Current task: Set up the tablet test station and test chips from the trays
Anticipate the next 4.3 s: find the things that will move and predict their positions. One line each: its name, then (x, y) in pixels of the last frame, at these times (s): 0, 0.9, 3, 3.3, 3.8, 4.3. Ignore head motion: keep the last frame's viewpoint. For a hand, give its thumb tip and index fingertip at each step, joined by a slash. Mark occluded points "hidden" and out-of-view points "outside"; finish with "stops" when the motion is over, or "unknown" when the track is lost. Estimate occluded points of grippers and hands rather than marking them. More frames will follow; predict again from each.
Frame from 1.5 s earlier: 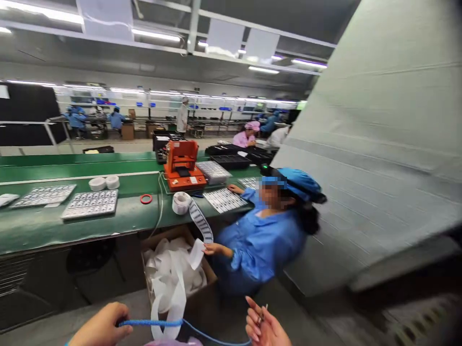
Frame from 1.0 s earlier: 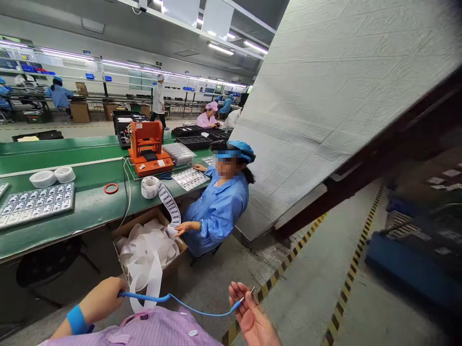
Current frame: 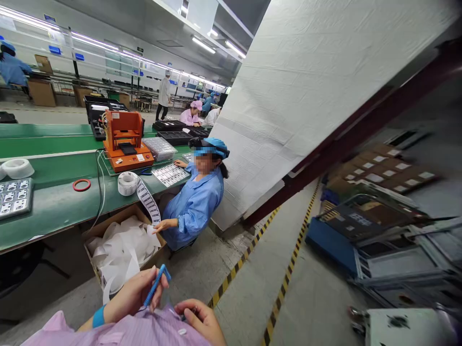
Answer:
left hand: (156, 266)/(164, 285) (153, 281)/(156, 285) (161, 296)/(160, 301) (143, 265)/(149, 268) (136, 257)/(140, 244) (147, 295)/(146, 300)
right hand: (184, 309)/(177, 309) (185, 305)/(176, 304) (154, 300)/(151, 305) (176, 302)/(174, 313) (167, 325)/(183, 331) (171, 311)/(168, 323)

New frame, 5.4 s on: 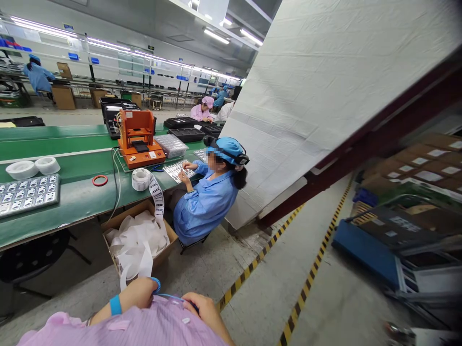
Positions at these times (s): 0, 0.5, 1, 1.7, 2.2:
right hand: (183, 302)/(178, 306) (182, 307)/(175, 311) (182, 307)/(176, 308) (188, 294)/(181, 298) (206, 285)/(197, 285)

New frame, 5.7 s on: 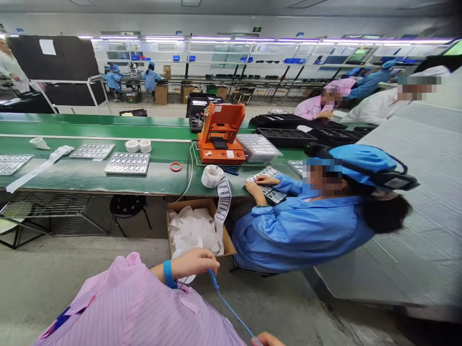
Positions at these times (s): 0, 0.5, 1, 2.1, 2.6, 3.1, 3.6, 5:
left hand: (218, 268)/(215, 274) (227, 272)/(229, 272) (227, 258)/(227, 261) (211, 264)/(219, 267) (219, 292)/(222, 281) (238, 319)/(237, 325) (236, 286)/(224, 293) (238, 318)/(232, 320)

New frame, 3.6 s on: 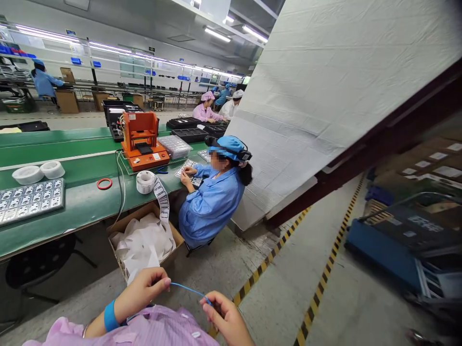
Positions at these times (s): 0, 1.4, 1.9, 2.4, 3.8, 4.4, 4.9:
left hand: (172, 279)/(167, 291) (176, 310)/(177, 312) (166, 307)/(171, 309) (95, 311)/(101, 295) outside/(10, 276) outside outside

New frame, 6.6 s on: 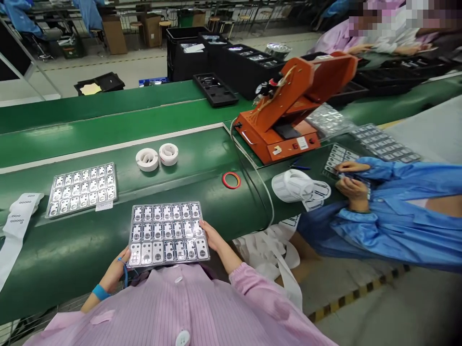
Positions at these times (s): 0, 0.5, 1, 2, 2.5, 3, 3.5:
clear plastic tray of chips: (168, 234) (198, 236) (291, 251) (346, 240) (349, 194) stops
left hand: (132, 249)/(136, 244) (173, 239)/(174, 235) (326, 235)/(303, 228) (402, 199)/(401, 204) (415, 233)/(422, 234) (269, 219)/(264, 208) (179, 209)/(181, 207)
right hand: (199, 221)/(197, 223) (256, 240)/(250, 237) (428, 299)/(404, 287) outside (453, 256)/(433, 254) (283, 243)/(274, 250) (161, 273)/(166, 250)

